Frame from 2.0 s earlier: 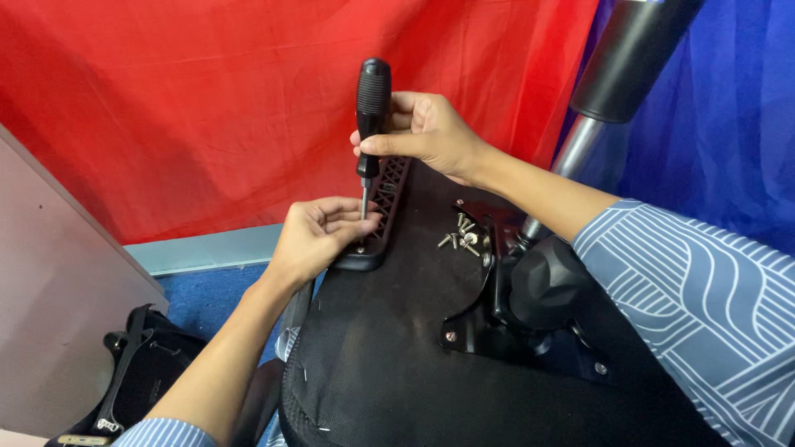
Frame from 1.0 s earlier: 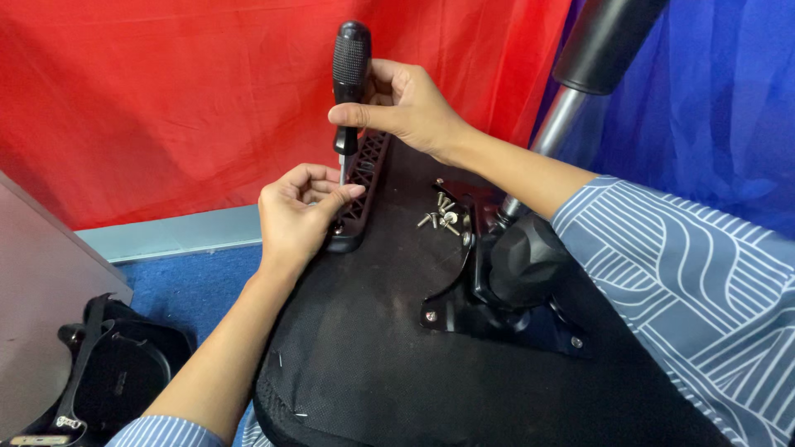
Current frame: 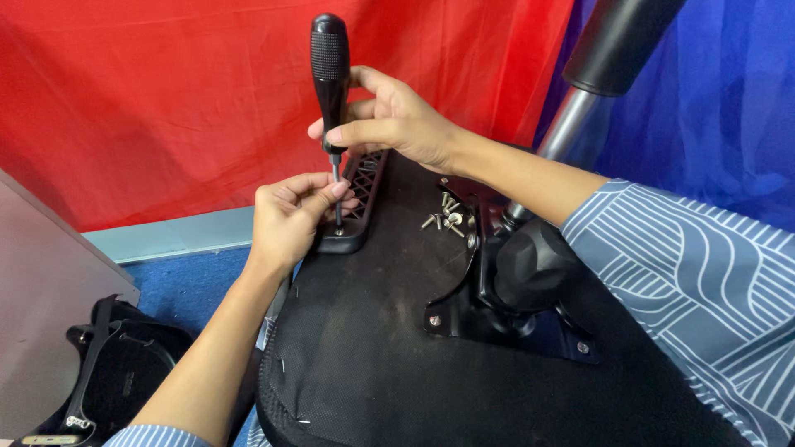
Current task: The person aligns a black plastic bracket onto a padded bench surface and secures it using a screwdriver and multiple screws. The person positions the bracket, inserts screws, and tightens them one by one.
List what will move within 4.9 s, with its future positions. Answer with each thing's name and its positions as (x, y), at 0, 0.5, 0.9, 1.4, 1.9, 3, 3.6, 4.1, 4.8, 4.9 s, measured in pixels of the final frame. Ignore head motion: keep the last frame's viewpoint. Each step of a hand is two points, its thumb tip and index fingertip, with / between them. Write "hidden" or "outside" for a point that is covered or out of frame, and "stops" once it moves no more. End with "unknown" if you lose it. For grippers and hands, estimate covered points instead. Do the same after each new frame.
black-handled screwdriver: (333, 119) (349, 122) (344, 126) (318, 124) (330, 128) (334, 135) (326, 140) stops
short silver screw: (339, 232) (334, 233) (335, 234) (335, 232) (337, 230) hidden (353, 246) hidden hidden hidden
left hand: (338, 183)/(345, 180) (344, 190)/(342, 189) (349, 195)/(349, 186) (332, 189)/(340, 185) (349, 196)/(335, 182) (349, 209)/(343, 197) (343, 215)/(348, 204) (343, 216)/(339, 204) (345, 209)/(336, 192) (339, 211)/(338, 193)
right hand: (339, 133)/(327, 96) (325, 144)/(324, 109) (334, 139)/(337, 99) (332, 131)/(321, 95) (325, 153)/(320, 108) (336, 158)/(324, 112) (335, 142)/(313, 94) (324, 157)/(306, 101) (326, 152)/(313, 96) (337, 139)/(316, 80)

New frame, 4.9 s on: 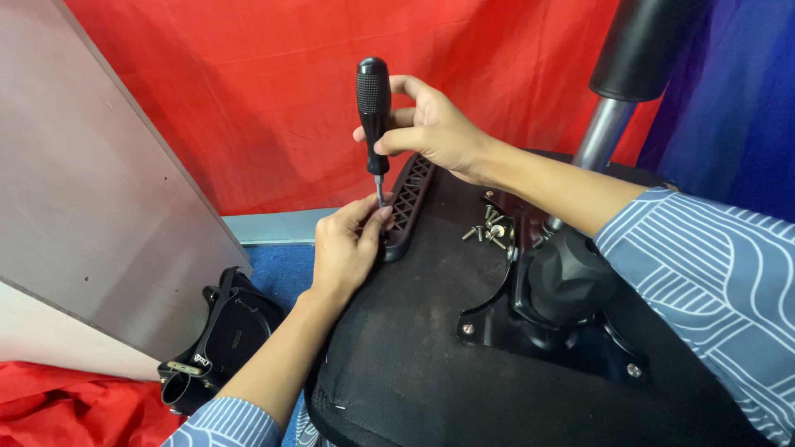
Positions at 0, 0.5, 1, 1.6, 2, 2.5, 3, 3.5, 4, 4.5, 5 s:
black-handled screwdriver: (376, 145) (387, 148) (379, 145) (374, 149) (374, 147) (381, 147) (399, 147) (393, 148) (389, 139) (390, 140) (385, 131)
left hand: (385, 210)/(387, 195) (397, 206)/(388, 202) (393, 210)/(390, 200) (381, 209)/(389, 198) (386, 210)/(387, 197) (386, 207)/(394, 193) (398, 200)/(401, 190) (400, 203)/(394, 199) (391, 198)/(399, 188) (394, 198)/(387, 191) (388, 192)/(397, 180)
right hand: (379, 145)/(369, 94) (367, 162)/(372, 139) (371, 157)/(368, 131) (376, 151)/(363, 104) (378, 155)/(364, 125) (368, 162)/(372, 122) (377, 164)/(379, 137) (383, 160)/(394, 140) (375, 126)/(375, 82) (362, 134)/(382, 79) (390, 120)/(387, 46)

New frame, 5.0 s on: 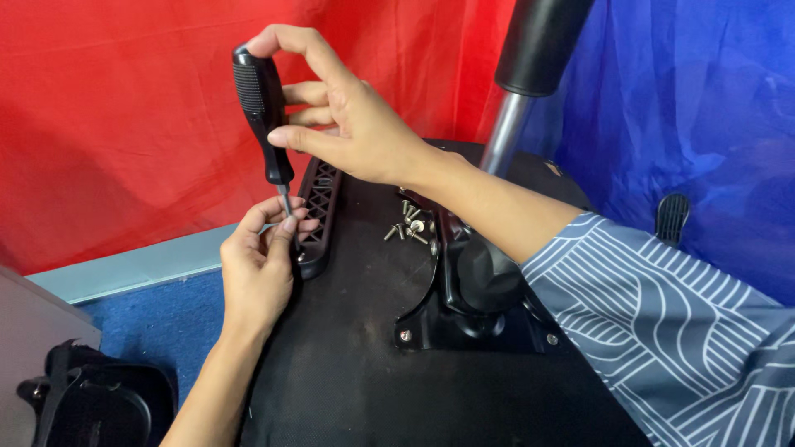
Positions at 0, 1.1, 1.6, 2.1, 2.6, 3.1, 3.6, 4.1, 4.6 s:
black-handled screwdriver: (275, 149) (281, 150) (279, 154) (273, 156) (273, 151) (266, 162) (273, 170) (267, 163) (268, 161)
left hand: (289, 216)/(297, 200) (300, 220)/(303, 198) (309, 219)/(299, 202) (308, 221)/(282, 196) (288, 222)/(285, 203) (300, 223)/(287, 214) (311, 223)/(296, 212) (290, 220)/(297, 218) (296, 227)/(298, 210)
right hand: (280, 138)/(263, 52) (270, 162)/(264, 47) (275, 168)/(261, 40) (261, 170)/(247, 50) (264, 155)/(259, 37) (252, 182)/(235, 49) (255, 187)/(220, 73) (259, 185)/(235, 56) (266, 167)/(247, 51)

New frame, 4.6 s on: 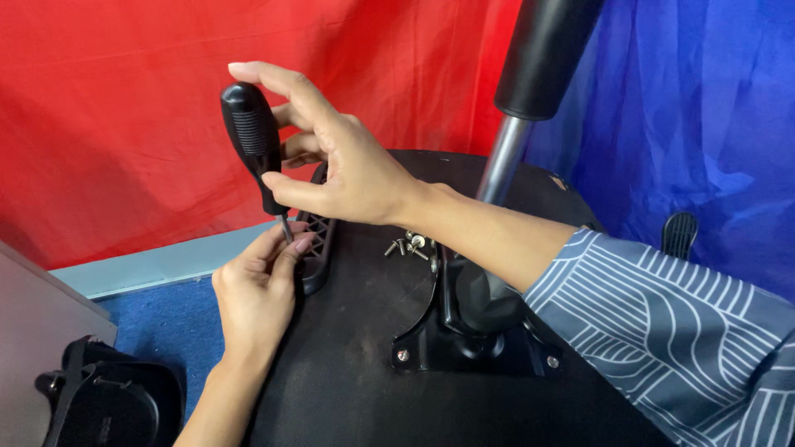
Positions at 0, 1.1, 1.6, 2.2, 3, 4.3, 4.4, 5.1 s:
black-handled screwdriver: (268, 176) (262, 179) (277, 169) (278, 173) (268, 170) (287, 167) stops
left hand: (296, 241)/(298, 224) (290, 238)/(297, 218) (295, 240)/(287, 240) (305, 241)/(277, 222) (287, 243)/(267, 203) (296, 274)/(270, 240) (325, 306)/(271, 237) (319, 288)/(275, 240)
right hand: (265, 185)/(246, 69) (276, 183)/(242, 77) (270, 167)/(253, 62) (256, 177)/(257, 71) (270, 162)/(255, 79) (259, 170)/(265, 97) (278, 164)/(276, 95) (260, 188)/(303, 146)

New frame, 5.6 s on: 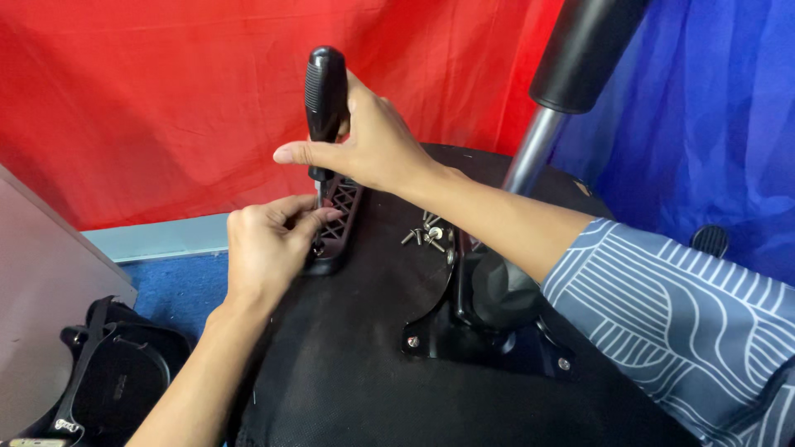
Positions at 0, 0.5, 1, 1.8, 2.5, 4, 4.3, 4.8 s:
black-handled screwdriver: (323, 144) (298, 154) (300, 150) (319, 146) (316, 149) (332, 149) (322, 140) (313, 147)
left hand: (328, 209)/(319, 194) (315, 215)/(330, 211) (317, 218)/(317, 209) (327, 271)/(311, 255) (331, 259)/(308, 233) (339, 213)/(322, 195) (330, 212)/(326, 199) (328, 232)/(308, 210)
right hand: (286, 163)/(319, 105) (287, 182)/(294, 134) (290, 164)/(279, 104) (294, 178)/(327, 147) (304, 169)/(305, 151) (297, 165)/(350, 131) (323, 162)/(298, 103) (293, 173)/(316, 141)

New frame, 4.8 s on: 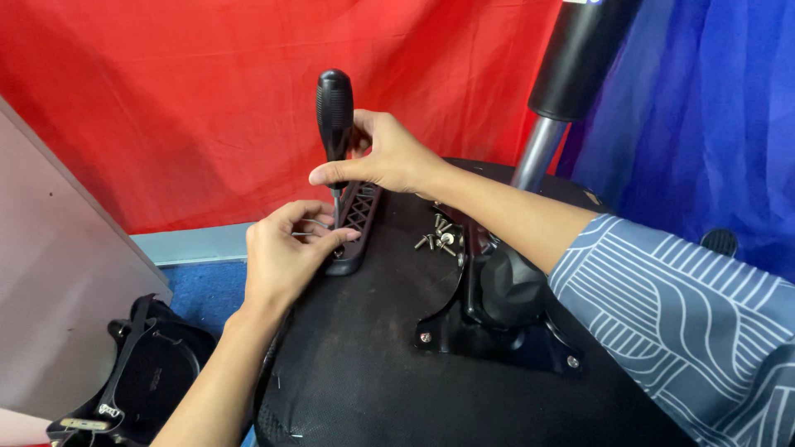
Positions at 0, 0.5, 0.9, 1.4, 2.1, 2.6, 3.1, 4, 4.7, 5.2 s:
black-handled screwdriver: (335, 159) (312, 162) (330, 164) (328, 152) (342, 125) (345, 121) (392, 129) (433, 141) (427, 140) (418, 149)
short silver screw: (338, 253) (336, 254) (334, 256) (332, 253) (331, 251) (328, 247) (339, 245) (433, 268) stops
long silver screw: hidden hidden hidden hidden hidden hidden hidden (447, 234) (359, 230) (328, 251)
left hand: (346, 236)/(329, 216) (325, 233)/(331, 220) (339, 231)/(326, 219) (344, 280)/(314, 214) (324, 256)/(326, 238) (318, 251)/(319, 243) (331, 246)/(339, 234) (441, 232)/(431, 225) (354, 216)/(356, 200) (318, 247)/(326, 229)
right hand: (317, 181)/(338, 153) (316, 190)/(299, 133) (306, 203)/(319, 181) (326, 169)/(318, 135) (333, 131)/(337, 102) (338, 124)/(341, 98) (367, 116)/(374, 115) (408, 122)/(420, 122) (404, 123)/(415, 124) (393, 133)/(405, 134)

